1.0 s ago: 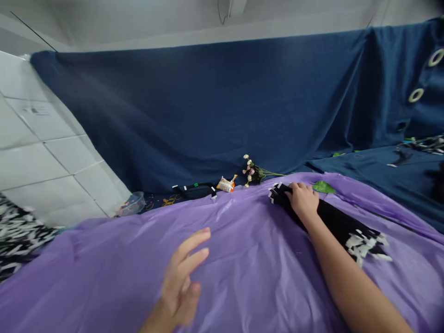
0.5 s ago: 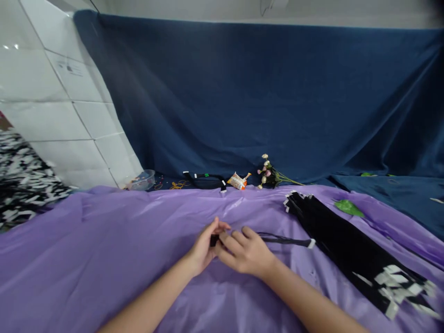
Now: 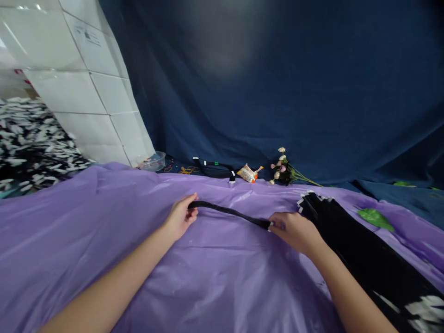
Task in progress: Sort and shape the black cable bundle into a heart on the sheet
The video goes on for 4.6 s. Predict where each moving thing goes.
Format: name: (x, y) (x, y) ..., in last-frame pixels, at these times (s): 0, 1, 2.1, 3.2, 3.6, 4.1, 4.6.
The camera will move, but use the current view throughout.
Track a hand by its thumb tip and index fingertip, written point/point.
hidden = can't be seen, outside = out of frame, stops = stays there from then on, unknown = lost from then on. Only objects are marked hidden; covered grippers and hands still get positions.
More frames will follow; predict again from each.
black cable bundle with white connectors: (231, 212) (262, 219) (246, 269) (250, 248) (256, 224) (251, 261) (252, 272)
left hand: (199, 195)/(197, 198) (226, 232)/(223, 227) (234, 239)/(231, 225) (227, 223)/(224, 218) (219, 216)/(218, 205) (229, 230)/(231, 220) (234, 238)/(233, 227)
right hand: (273, 227)/(271, 226) (301, 194)/(300, 195) (241, 235)/(247, 254) (256, 216)/(255, 232) (280, 206)/(278, 203) (255, 226)/(258, 235) (247, 241)/(251, 246)

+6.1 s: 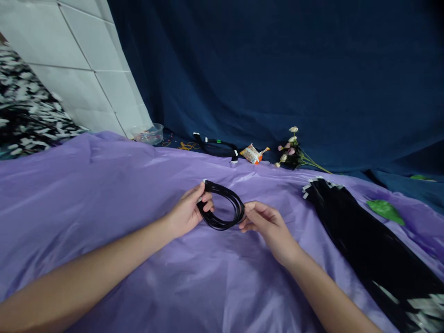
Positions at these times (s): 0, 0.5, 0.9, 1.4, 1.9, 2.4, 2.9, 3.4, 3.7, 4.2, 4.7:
black cable bundle with white connectors: (223, 207) (194, 210) (229, 221) (225, 224) (219, 236) (199, 231) (200, 235) (201, 233) (201, 234) (201, 234) (205, 226)
left hand: (208, 184)/(205, 194) (212, 194)/(209, 198) (219, 193)/(217, 206) (210, 186)/(220, 201) (225, 218)/(220, 211) (210, 198)/(215, 208) (212, 212)/(215, 212) (214, 212)/(216, 212) (214, 214)/(216, 212) (211, 215)/(215, 210) (213, 196)/(218, 203)
right hand: (244, 208)/(239, 214) (250, 215)/(249, 214) (219, 249)/(221, 219) (212, 246)/(213, 234) (203, 277)/(211, 243) (246, 207)/(242, 220) (256, 199)/(254, 199) (260, 198)/(261, 193) (265, 197)/(267, 196) (271, 198)/(274, 201) (244, 214)/(242, 209)

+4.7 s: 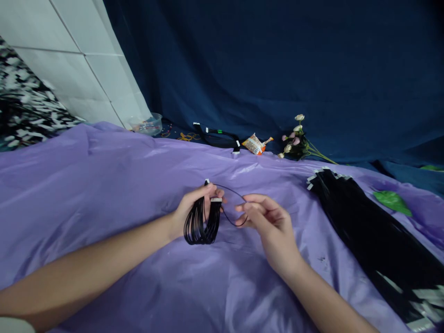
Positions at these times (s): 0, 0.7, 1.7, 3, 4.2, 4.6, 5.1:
black cable bundle with white connectors: (205, 217) (196, 213) (194, 220) (196, 220) (201, 233) (198, 221) (201, 217)
left hand: (214, 187)/(219, 194) (204, 181)/(212, 191) (207, 198)/(217, 197) (209, 195)/(216, 197) (212, 219)/(222, 209) (201, 204)/(218, 198) (204, 199)/(216, 198)
right hand: (246, 205)/(244, 200) (238, 223)/(234, 224) (222, 236)/(204, 224) (240, 211)/(239, 217) (264, 188)/(269, 208) (261, 192)/(269, 204) (266, 193)/(280, 191)

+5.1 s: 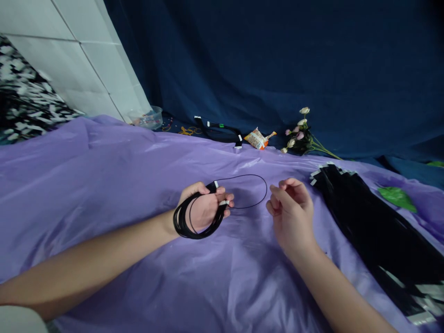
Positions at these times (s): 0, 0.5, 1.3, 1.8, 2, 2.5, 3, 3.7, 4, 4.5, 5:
left hand: (206, 194)/(219, 192) (214, 195)/(222, 197) (216, 187)/(224, 195) (219, 185)/(226, 193) (219, 185)/(228, 194) (217, 188)/(231, 206) (221, 188)/(231, 197) (216, 194)/(226, 197) (210, 195)/(224, 192) (211, 192)/(222, 195) (211, 187)/(220, 194)
right hand: (270, 187)/(284, 186) (234, 215)/(222, 212) (235, 216)/(226, 215) (233, 215)/(226, 213) (232, 214)/(226, 212) (223, 224)/(227, 214) (224, 217)/(230, 216) (261, 182)/(269, 208) (265, 178)/(266, 200) (265, 189)/(263, 179) (241, 212)/(234, 208)

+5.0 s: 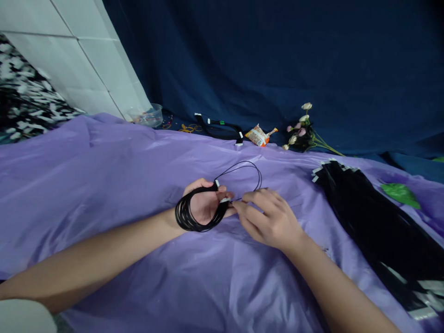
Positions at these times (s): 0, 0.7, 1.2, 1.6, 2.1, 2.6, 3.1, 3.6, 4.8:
black cable bundle with white connectors: (207, 204) (210, 203) (211, 208) (213, 212) (216, 218) (214, 215) (214, 218) (214, 223) (217, 226)
left hand: (212, 184)/(221, 190) (217, 187)/(228, 192) (218, 187)/(228, 192) (224, 196)/(229, 194) (232, 207)/(230, 191) (232, 203)/(231, 190) (232, 206)/(233, 191) (234, 211)/(234, 195) (230, 212)/(231, 193)
right hand: (242, 208)/(235, 205) (243, 202)/(234, 198) (240, 204)/(231, 202) (241, 204)/(234, 204) (244, 204)/(238, 200) (244, 212)/(241, 210) (244, 212)/(237, 214) (245, 224)/(240, 222) (247, 217)/(243, 219)

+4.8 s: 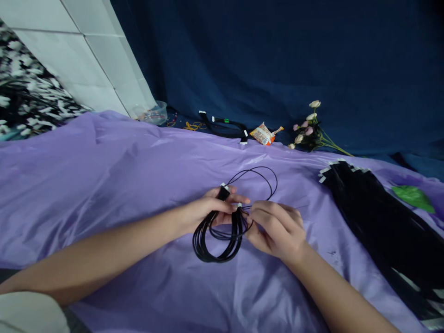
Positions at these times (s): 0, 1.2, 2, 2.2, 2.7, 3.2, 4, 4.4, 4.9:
black cable bundle with white connectors: (222, 226) (225, 224) (219, 214) (217, 212) (216, 207) (217, 208) (221, 214) (222, 216) (220, 210)
left hand: (235, 211)/(236, 192) (238, 184)/(240, 199) (228, 197)/(235, 193) (226, 194)/(234, 190) (227, 189)/(229, 187) (231, 190)/(232, 188) (230, 178)/(235, 193) (232, 198)/(236, 193) (218, 197)/(229, 189)
right hand: (253, 217)/(249, 219) (269, 187)/(268, 189) (271, 175)/(280, 189) (270, 175)/(276, 187) (278, 186)/(285, 184) (244, 220)/(234, 216) (265, 192)/(265, 199) (274, 185)/(279, 196) (275, 184)/(277, 192)

